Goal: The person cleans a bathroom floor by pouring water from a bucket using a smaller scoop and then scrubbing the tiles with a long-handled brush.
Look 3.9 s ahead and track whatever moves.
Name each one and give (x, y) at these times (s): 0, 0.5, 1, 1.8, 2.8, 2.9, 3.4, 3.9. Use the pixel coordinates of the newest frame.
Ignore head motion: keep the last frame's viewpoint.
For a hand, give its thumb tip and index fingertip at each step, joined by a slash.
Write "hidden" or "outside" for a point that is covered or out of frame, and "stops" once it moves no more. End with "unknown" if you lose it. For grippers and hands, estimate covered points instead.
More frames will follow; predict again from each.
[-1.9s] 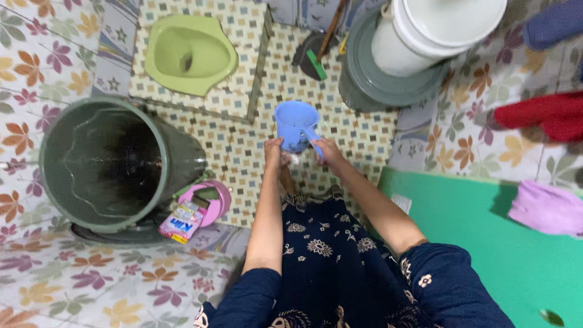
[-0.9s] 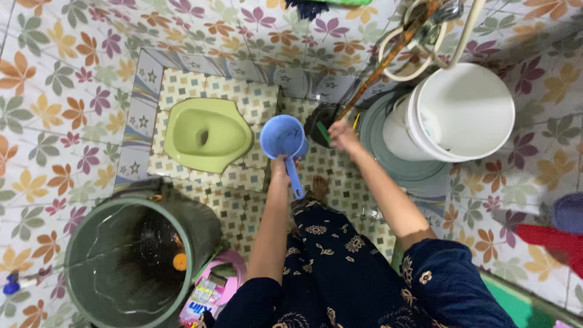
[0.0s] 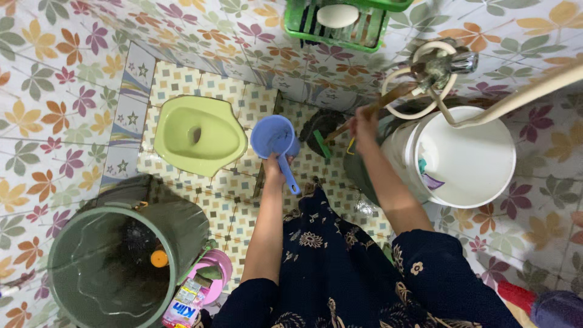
blue plastic water scoop: (274, 141) (302, 120) (295, 128) (254, 181) (261, 186) (259, 185) (271, 169) (286, 124)
long-handled brush with green head: (363, 115) (325, 139) (324, 154) (307, 206) (314, 210) (317, 201) (320, 180) (320, 150)
left hand: (278, 151)/(277, 147) (320, 135)/(321, 140) (312, 145)/(284, 133) (268, 194)/(251, 191) (270, 200)/(252, 194) (269, 199)/(251, 195) (286, 197)/(284, 172) (321, 156)/(316, 159)
right hand: (358, 108)/(360, 111) (319, 148)/(319, 137) (325, 148)/(324, 153) (307, 204)/(308, 212) (311, 216)/(311, 216) (315, 204)/(320, 212) (326, 173)/(315, 177) (308, 148)/(303, 154)

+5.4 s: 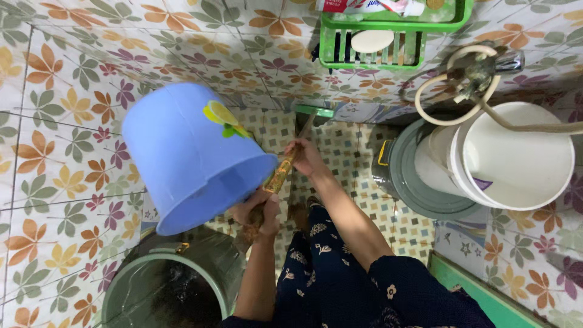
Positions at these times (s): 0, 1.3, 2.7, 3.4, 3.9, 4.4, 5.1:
blue plastic water scoop: (196, 157) (251, 159) (309, 143) (290, 130) (314, 141) (299, 123) (292, 142)
long-handled brush with green head: (291, 157) (307, 137) (345, 154) (318, 167) (303, 188) (296, 176) (283, 189)
left hand: (273, 194)/(274, 196) (301, 199)/(296, 196) (317, 177)/(317, 174) (295, 174)/(293, 176) (303, 181)/(296, 186) (294, 161)/(291, 160) (285, 180)/(279, 160)
right hand: (298, 137)/(298, 141) (302, 143)/(298, 147) (330, 155)/(326, 158) (311, 169)/(304, 171) (305, 182)/(297, 190) (297, 175)/(297, 184) (293, 183)/(289, 193)

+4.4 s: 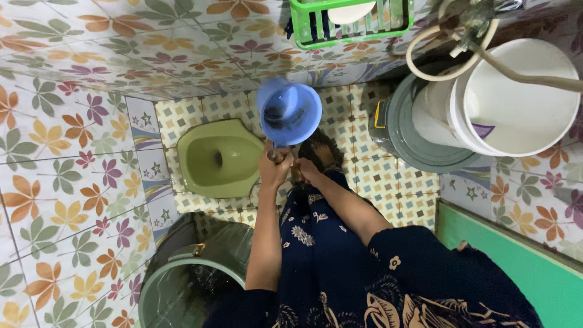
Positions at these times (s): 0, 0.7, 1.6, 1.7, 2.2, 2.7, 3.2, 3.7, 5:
blue plastic water scoop: (289, 112) (285, 133) (301, 135) (301, 132) (307, 128) (305, 139) (312, 111) (312, 112) (290, 114)
long-handled brush with green head: (296, 164) (285, 179) (299, 180) (298, 178) (301, 179) (293, 187) (304, 161) (312, 161) (299, 161)
left hand: (291, 153)/(288, 152) (287, 175)/(275, 154) (300, 180)/(297, 184) (301, 177)/(299, 183) (307, 176)/(304, 175) (304, 190)/(300, 189) (312, 158)/(299, 140) (312, 157)/(309, 153) (291, 159)/(282, 145)
right hand: (297, 159)/(298, 169) (294, 167)/(292, 179) (304, 171)/(301, 180) (302, 170)/(301, 182) (302, 169)/(301, 177) (299, 172)/(302, 185) (306, 161)/(304, 169) (303, 170)/(303, 163) (289, 168)/(291, 163)

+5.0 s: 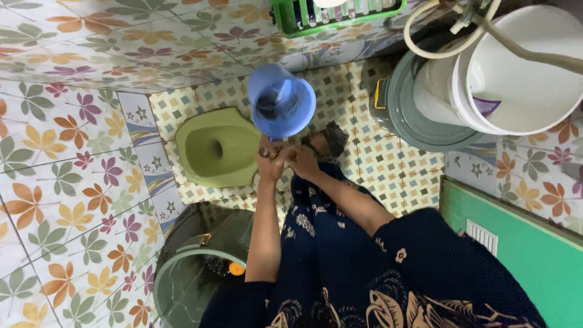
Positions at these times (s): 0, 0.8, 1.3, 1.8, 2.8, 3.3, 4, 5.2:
blue plastic water scoop: (281, 102) (307, 103) (319, 104) (311, 98) (276, 142) (273, 179) (314, 216) (439, 281)
long-handled brush with green head: (296, 149) (305, 152) (309, 153) (303, 147) (311, 177) (320, 171) (353, 216) (435, 297)
left hand: (286, 148)/(276, 134) (306, 150)/(300, 149) (315, 148)/(302, 122) (308, 143)/(301, 133) (306, 182)/(306, 183) (313, 208)/(310, 207) (345, 245)/(342, 244) (439, 317)/(433, 314)
right hand: (286, 156)/(289, 151) (298, 157)/(300, 147) (299, 157)/(301, 144) (295, 154)/(297, 144) (300, 155)/(296, 159) (307, 168)/(308, 171) (333, 205)/(335, 208) (430, 279)/(424, 274)

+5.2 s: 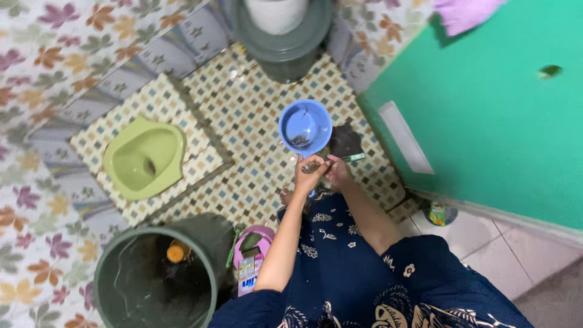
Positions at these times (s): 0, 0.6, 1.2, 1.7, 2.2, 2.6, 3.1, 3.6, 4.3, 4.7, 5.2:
blue plastic water scoop: (305, 128) (409, 119) (446, 155) (454, 165) (410, 149) (398, 153) (393, 131) (393, 132) (381, 133) (363, 122) (349, 103)
long-handled brush with green head: (333, 161) (393, 165) (396, 188) (389, 188) (381, 193) (377, 197) (383, 180) (383, 172) (365, 176) (357, 170) (354, 149)
left hand: (327, 164)/(323, 167) (410, 168)/(407, 161) (423, 211)/(428, 194) (410, 196)/(414, 190) (386, 180)/(385, 170) (377, 182)/(375, 179) (376, 163)/(377, 157) (379, 165)/(375, 166) (367, 167)/(364, 165) (354, 156)/(350, 158) (344, 139)/(342, 142)
right hand: (335, 156)/(328, 155) (373, 160)/(371, 157) (386, 180)/(387, 179) (373, 179)/(375, 179) (369, 190)/(371, 192) (363, 193)/(367, 193) (369, 177)/(373, 178) (373, 170)/(376, 168) (351, 173)/(357, 175) (344, 168)/(349, 171) (346, 151)/(349, 149)

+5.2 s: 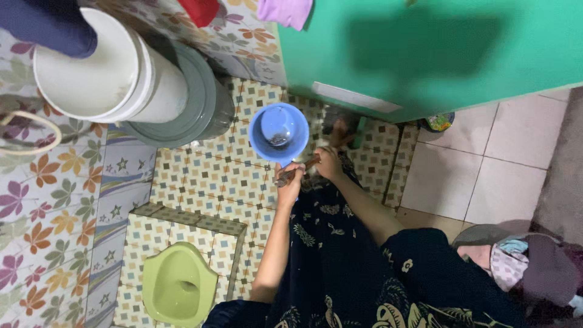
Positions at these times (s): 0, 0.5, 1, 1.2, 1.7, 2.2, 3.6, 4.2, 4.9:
blue plastic water scoop: (279, 134) (249, 146) (283, 143) (302, 145) (288, 143) (231, 148) (204, 146) (228, 226) (178, 280)
long-handled brush with green head: (319, 159) (290, 164) (316, 167) (333, 170) (333, 170) (285, 162) (268, 158) (245, 168) (174, 234)
left hand: (302, 167)/(303, 170) (281, 176)/(278, 179) (304, 176)/(302, 178) (318, 176)/(315, 177) (308, 171)/(308, 172) (264, 173)/(268, 177) (255, 157)/(251, 156) (261, 203)/(259, 206) (207, 247)/(204, 249)
right hand: (315, 159)/(316, 155) (287, 170)/(286, 163) (311, 172)/(314, 161) (325, 169)/(329, 164) (318, 175)/(325, 164) (283, 167)/(283, 156) (257, 143)/(258, 147) (248, 173)/(252, 175) (200, 228)/(204, 235)

